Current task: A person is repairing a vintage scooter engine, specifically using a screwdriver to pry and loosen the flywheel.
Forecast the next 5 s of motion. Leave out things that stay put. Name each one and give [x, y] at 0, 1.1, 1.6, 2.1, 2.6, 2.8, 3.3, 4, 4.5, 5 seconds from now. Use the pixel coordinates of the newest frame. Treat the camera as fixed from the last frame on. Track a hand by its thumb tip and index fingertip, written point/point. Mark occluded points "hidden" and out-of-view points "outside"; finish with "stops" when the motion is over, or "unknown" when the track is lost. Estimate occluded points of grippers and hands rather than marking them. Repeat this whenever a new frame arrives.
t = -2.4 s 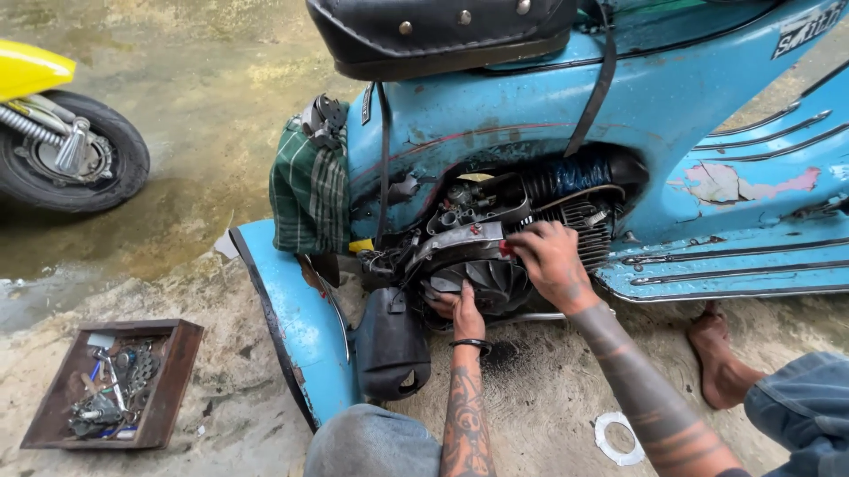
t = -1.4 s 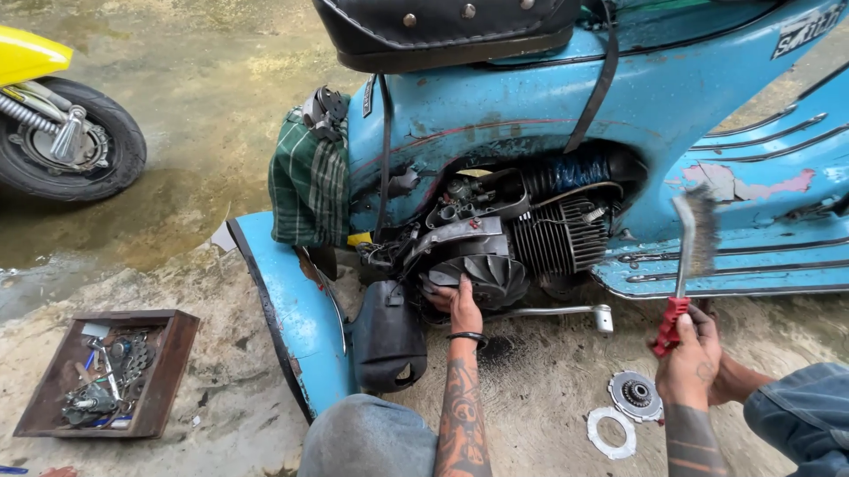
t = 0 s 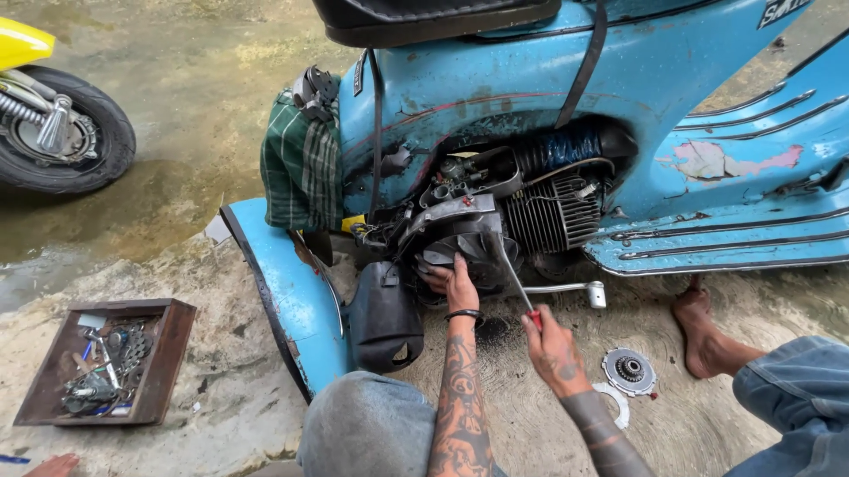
wire brush with red handle: [516, 281] [537, 321] [523, 308] [522, 307] [521, 288] [519, 279] [518, 291] [516, 292] [518, 307] [517, 303]
left hand: [453, 256]/[424, 265] [456, 255]/[419, 259] [455, 256]/[423, 263] [456, 256]/[424, 264] [456, 254]/[426, 262] [456, 256]/[425, 263] [462, 249]/[431, 260] [462, 249]/[431, 260] [459, 251]/[461, 255] [463, 256]/[466, 260]
right hand: [527, 319]/[526, 330] [547, 359]/[547, 367] [531, 345]/[533, 358] [537, 340]/[528, 352] [539, 322]/[536, 338] [535, 311]/[535, 329] [522, 327]/[525, 340] [524, 320]/[523, 334] [529, 334]/[525, 348] [524, 330]/[524, 344]

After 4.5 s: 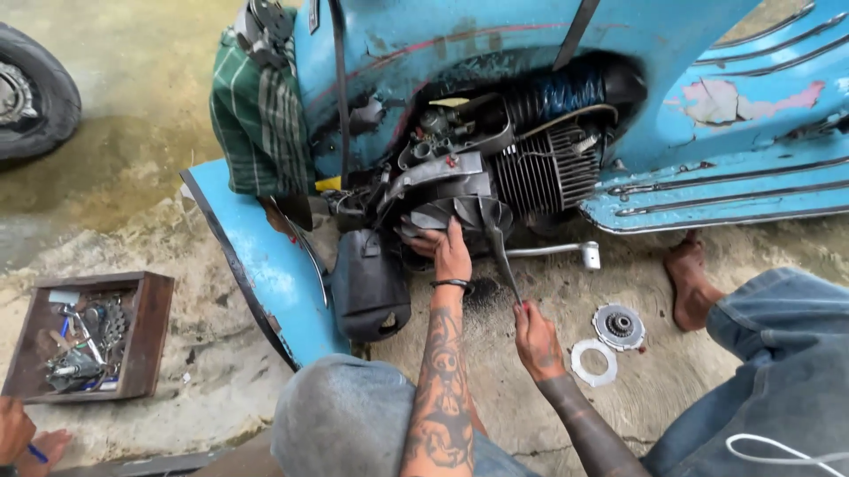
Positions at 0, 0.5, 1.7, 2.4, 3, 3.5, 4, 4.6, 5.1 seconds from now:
wire brush with red handle: [509, 277] [509, 272] [511, 283] [508, 255] [528, 297] [525, 299] [515, 287] [511, 273] [515, 260]
left hand: [444, 220]/[447, 222] [450, 223]/[454, 226] [449, 223]/[453, 223] [446, 226]/[446, 220] [450, 218]/[453, 215] [431, 224]/[409, 236] stops
right hand: [521, 307]/[516, 319] [516, 302]/[516, 315] [522, 308]/[520, 321] [517, 287]/[518, 297] [538, 324]/[537, 333] [531, 327]/[523, 341] [513, 333]/[524, 304] [521, 325]/[523, 289] [537, 317]/[529, 276]

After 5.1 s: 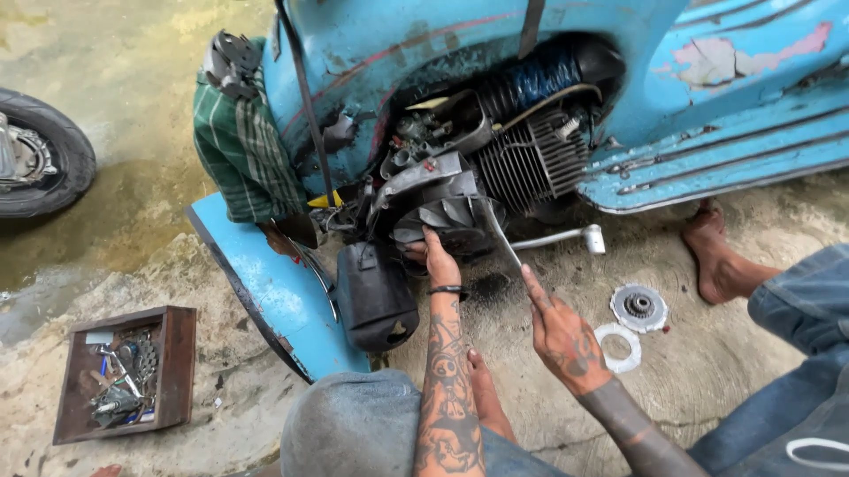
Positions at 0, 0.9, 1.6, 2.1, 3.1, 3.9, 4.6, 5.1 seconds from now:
right hand: [538, 308]/[525, 267] [541, 318]/[528, 278] [533, 294]/[523, 254] [517, 296]/[520, 259] [533, 298]/[519, 255] [529, 304]/[527, 264] [527, 298]/[520, 257] [518, 304]/[520, 261]

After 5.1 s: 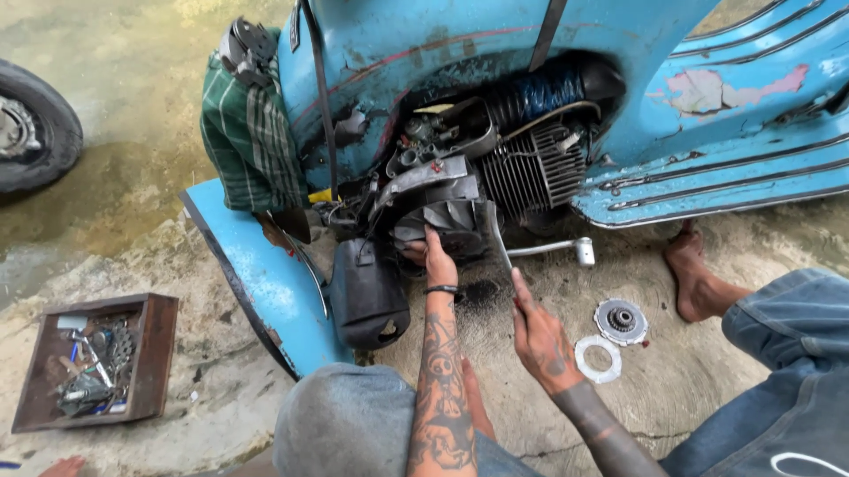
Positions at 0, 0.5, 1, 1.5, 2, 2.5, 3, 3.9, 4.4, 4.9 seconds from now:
wire brush with red handle: [504, 257] [504, 273] [499, 291] [500, 294] [477, 290] [491, 282] [481, 292] [533, 355] [529, 283] [497, 249]
right hand: [515, 311]/[519, 269] [515, 327]/[520, 284] [512, 346]/[515, 306] [508, 324]/[500, 316] [468, 316]/[457, 313] [481, 304]/[474, 304] [472, 315]/[464, 315] [552, 381]/[550, 383] [527, 304]/[510, 304] [488, 270]/[481, 272]

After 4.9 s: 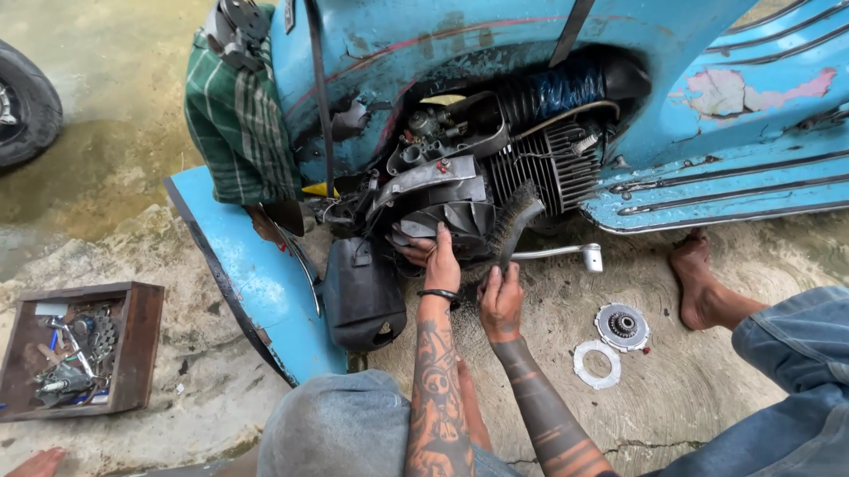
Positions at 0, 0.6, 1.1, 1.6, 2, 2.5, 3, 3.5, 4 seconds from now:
wire brush with red handle: [508, 246] [513, 311] [498, 300] [511, 249] [533, 291] [509, 259] [507, 261] [512, 273] [511, 288]
left hand: [449, 221]/[424, 232] [439, 222]/[405, 234] [446, 226]/[412, 235] [438, 225]/[409, 235] [440, 220]/[406, 230] [436, 223]/[409, 235] stops
right hand: [497, 269]/[489, 270] [509, 334]/[502, 336] [489, 328]/[491, 316] [500, 274]/[504, 266] [528, 327]/[526, 319] [503, 287]/[512, 275] [509, 294]/[515, 278] [516, 304]/[509, 308] [521, 326]/[523, 320]

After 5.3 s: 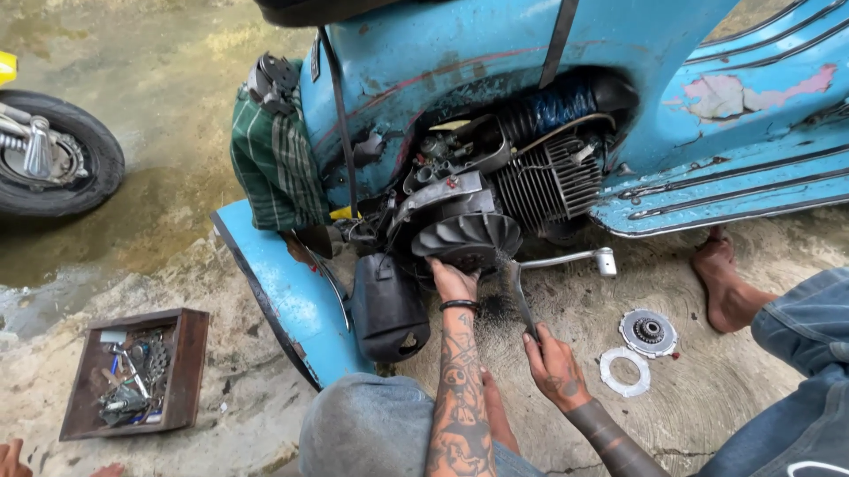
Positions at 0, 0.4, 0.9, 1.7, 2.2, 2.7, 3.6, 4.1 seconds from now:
wire brush with red handle: [525, 313] [525, 307] [508, 281] [508, 268] [516, 280] [523, 267] [491, 264] [496, 260]
left hand: [426, 257]/[441, 246] [424, 257]/[428, 268] [448, 243]/[405, 249] [457, 237]/[417, 248] [463, 236]/[426, 251] [475, 233]/[437, 246] [456, 241]/[422, 253] [458, 239]/[425, 251]
right hand: [525, 338]/[529, 345] [525, 337]/[526, 333] [518, 319]/[523, 299] [512, 305]/[517, 304] [526, 317]/[530, 319] [526, 302]/[531, 304] [501, 306]/[504, 310] [503, 292]/[503, 297]

